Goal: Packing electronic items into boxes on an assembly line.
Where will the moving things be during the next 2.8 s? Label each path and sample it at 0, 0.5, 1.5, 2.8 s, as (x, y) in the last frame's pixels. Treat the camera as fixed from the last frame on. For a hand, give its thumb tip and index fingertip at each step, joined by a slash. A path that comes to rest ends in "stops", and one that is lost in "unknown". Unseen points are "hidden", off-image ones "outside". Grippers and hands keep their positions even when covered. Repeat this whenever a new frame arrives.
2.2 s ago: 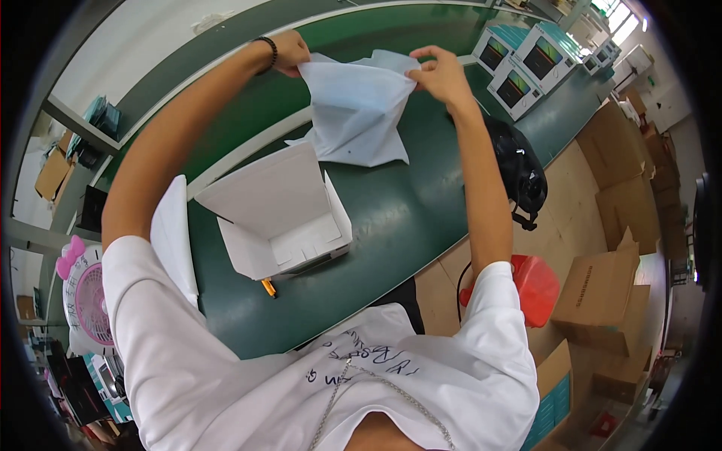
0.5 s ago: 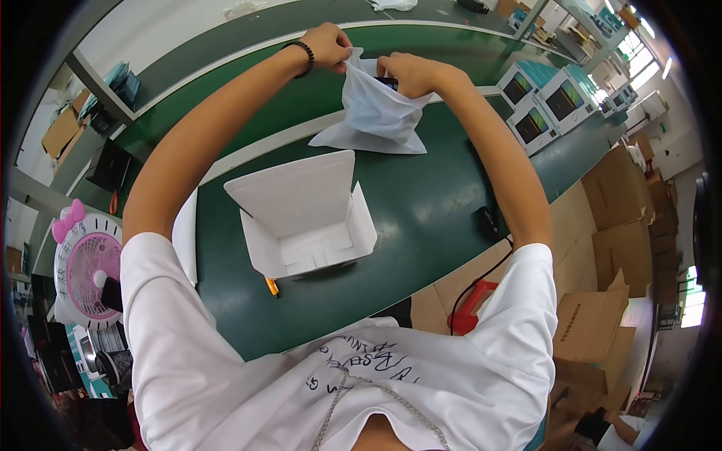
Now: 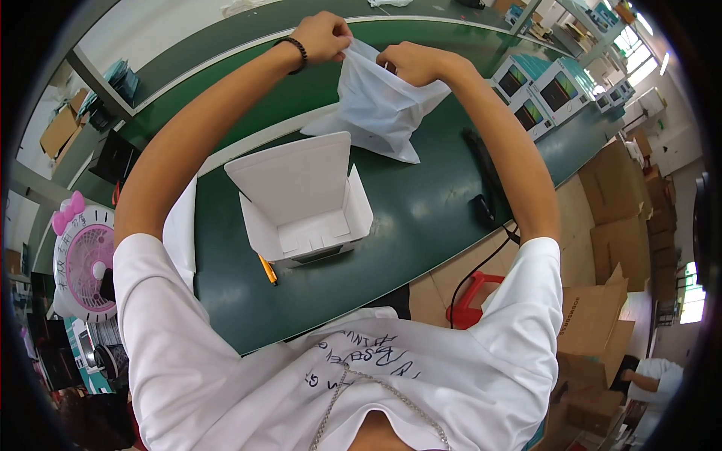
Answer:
white protective bag: (381, 107) (356, 115) (343, 117) (307, 225)
black speaker with blue buttons: (387, 70) (386, 105) hidden hidden
teal and white product box: (305, 209) (305, 209) (305, 209) (329, 234)
left hand: (348, 40)/(345, 42) (324, 69)/(323, 41) (363, 97)/(364, 89) (256, 214)/(273, 211)
right hand: (388, 87)/(382, 73) (388, 103)/(392, 61) (334, 131)/(369, 67) (337, 243)/(337, 181)

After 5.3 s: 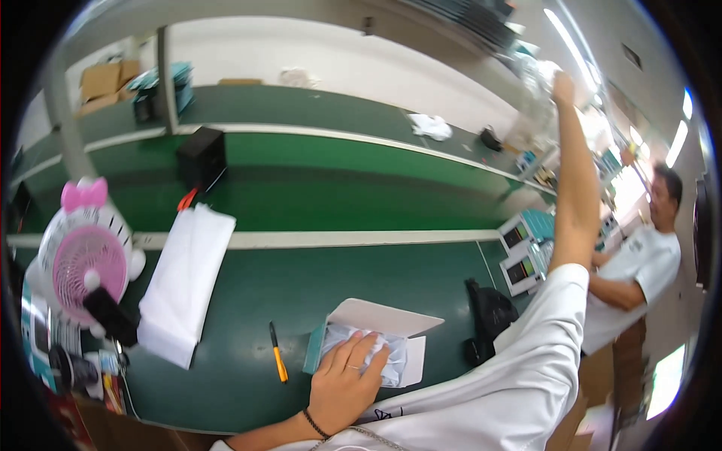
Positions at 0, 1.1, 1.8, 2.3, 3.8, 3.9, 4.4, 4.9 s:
white protective bag: (370, 352) (369, 374) (357, 361) (333, 357) (331, 359) (329, 358) (358, 364) (351, 379)
teal and white product box: (370, 344) (370, 344) (370, 344) (370, 344) (370, 344) (370, 344) (370, 344) (353, 358)
coiled black cable: hidden hidden (459, 326) (331, 363) (321, 352) (317, 353) (317, 349) hidden
bunch of black cables: hidden (413, 303) (416, 327) stops
left hand: (361, 383)/(374, 364) (374, 385)/(371, 356) (385, 389)/(373, 355) (388, 385)/(379, 359) (390, 388)/(384, 365) (390, 387)/(385, 365) (367, 377)/(372, 361) (306, 363)/(306, 338)
right hand: (535, 76)/(532, 73) (417, 322)/(424, 315) (459, 335)/(466, 317) (348, 365)/(345, 354) (335, 348)/(328, 340) (330, 348)/(325, 337) (428, 349)/(437, 319) (381, 363)/(409, 326)

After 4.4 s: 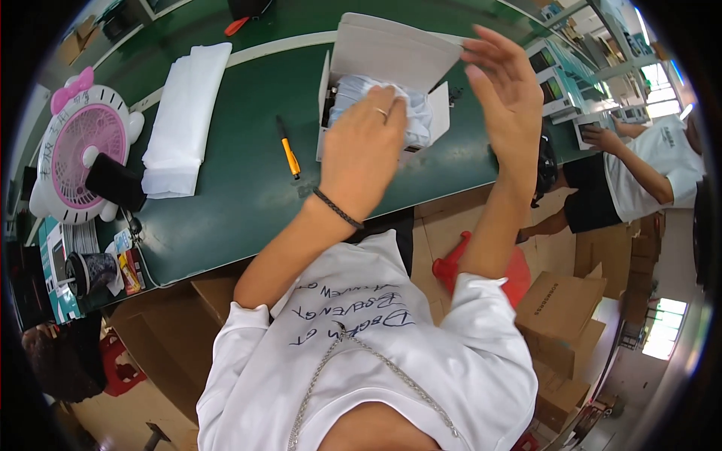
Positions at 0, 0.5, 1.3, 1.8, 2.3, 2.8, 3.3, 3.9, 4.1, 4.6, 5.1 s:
teal and white product box: (381, 104) (375, 120) (369, 121) (366, 121) (402, 89) (474, 51) (482, 52) stops
black speaker with red strap: (248, 7) (248, 7) (248, 7) (248, 7) (248, 7) outside (371, 54) (337, 109) stops
white protective bag: hidden hidden hidden hidden hidden hidden hidden (189, 99) (177, 94) (249, 228) (354, 239)
left hand: (394, 130)/(397, 108) (319, 88)/(316, 56) (341, 131)/(363, 109) (333, 134)/(365, 110) (357, 99)/(380, 59) outside (325, 68)/(363, 19) (191, 116)/(188, 111) (182, 80)/(179, 76) (104, 205)/(80, 191) (281, 266)/(220, 228)
right hand: (457, 72)/(459, 41) (407, 116)/(431, 81) (402, 138)/(391, 117) (403, 145)/(390, 121) (419, 125)/(430, 91) (484, 61)/(498, 47) (394, 99)/(429, 35) (359, 140)/(399, 98) (401, 117)/(440, 90) (345, 202)/(360, 149) (387, 207)/(399, 175)

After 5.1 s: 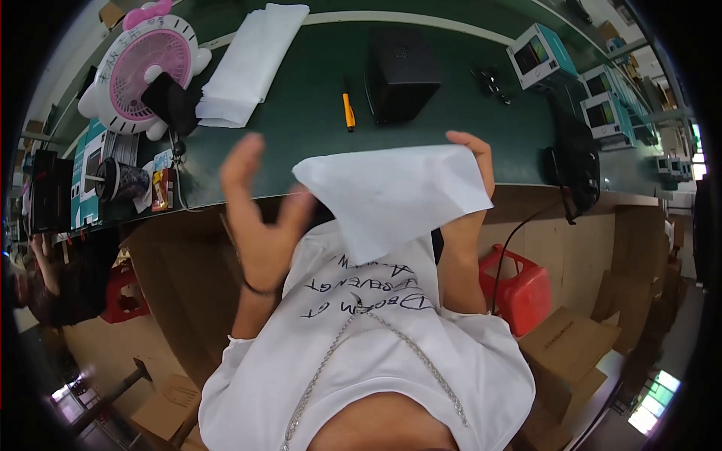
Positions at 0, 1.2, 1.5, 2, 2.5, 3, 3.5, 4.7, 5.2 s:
white protective bag: (395, 192) (362, 137) (393, 178) (489, 236) (528, 277) (518, 266) (500, 216) (480, 184) (446, 209)
left hand: (316, 198)/(265, 147) (311, 76)/(288, 62) (399, 221)/(352, 152) (389, 190)/(390, 149) (485, 243)/(491, 251) (494, 228)/(501, 225) (443, 183)/(444, 175) (441, 170)/(440, 162) (443, 174)/(437, 150)
right hand: (434, 165)/(449, 139) (420, 202)/(436, 156) (421, 196)/(454, 135) (562, 223)/(565, 175) (574, 243)/(578, 225) (573, 239)/(577, 223) (560, 227)/(566, 216) (517, 165)/(546, 157) (445, 197)/(485, 169)

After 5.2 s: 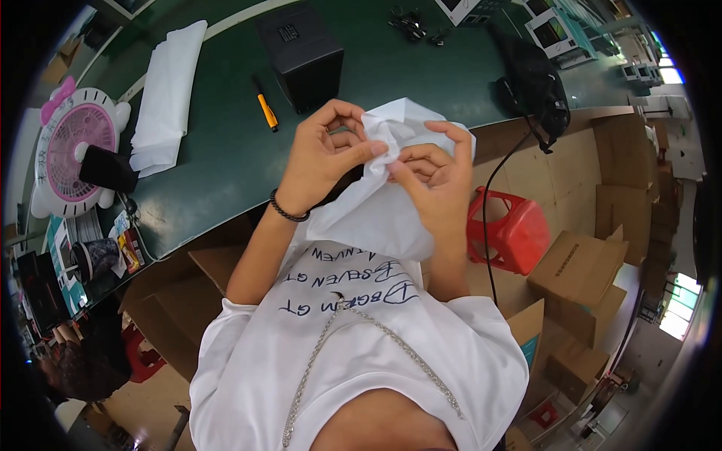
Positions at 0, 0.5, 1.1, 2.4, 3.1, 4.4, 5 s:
white protective bag: (395, 180) (378, 158) (398, 173) (352, 40) (375, 56) (363, 49) (359, 70)
left hand: (380, 146)/(368, 122) (295, 150)/(319, 135) (356, 222)/(361, 200) (247, 68)/(247, 61) (72, 162)/(52, 182) (270, 90)/(265, 82) (278, 93)/(277, 85)
right hand: (390, 168)/(428, 125) (434, 186)/(404, 185) (416, 149)/(414, 142) outside (222, 4)/(212, 7) (370, 25)/(358, 23) (372, 59)/(370, 36)

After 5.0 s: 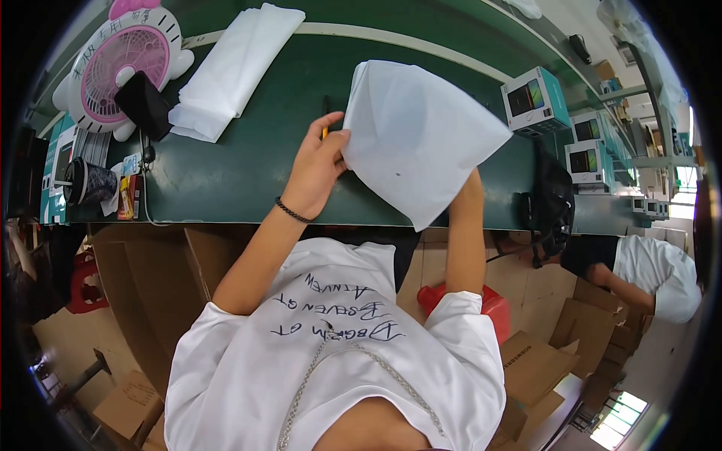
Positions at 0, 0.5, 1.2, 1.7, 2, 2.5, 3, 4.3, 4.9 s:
black speaker with red strap: hidden hidden (416, 110) (405, 90) (415, 84) (425, 62) hidden hidden hidden
white protective bag: (417, 138) (389, 118) (391, 94) (385, 106) (406, 96) (408, 80) (430, 70) (591, 118) (591, 118)
flat teal and white product box: (59, 163) (59, 163) (59, 163) (59, 163) (59, 163) (59, 163) (59, 163) (324, 35) (340, 58)
left hand: (344, 127)/(343, 116) (329, 117)/(322, 98) (395, 87)/(409, 94) (368, 68)/(342, 55) (367, 47)/(377, 30) (364, 19)/(379, 8) (410, 3)/(414, 1) (146, 139)/(132, 99) (334, 192)/(305, 105)
right hand: (430, 130)/(437, 108) (421, 112)/(425, 100) (434, 124)/(431, 104) (455, 96)/(453, 95) (488, 69)/(484, 61) (497, 61)/(509, 45) (505, 65)/(508, 58) (488, 23)/(560, 8) (338, 207)/(404, 136)

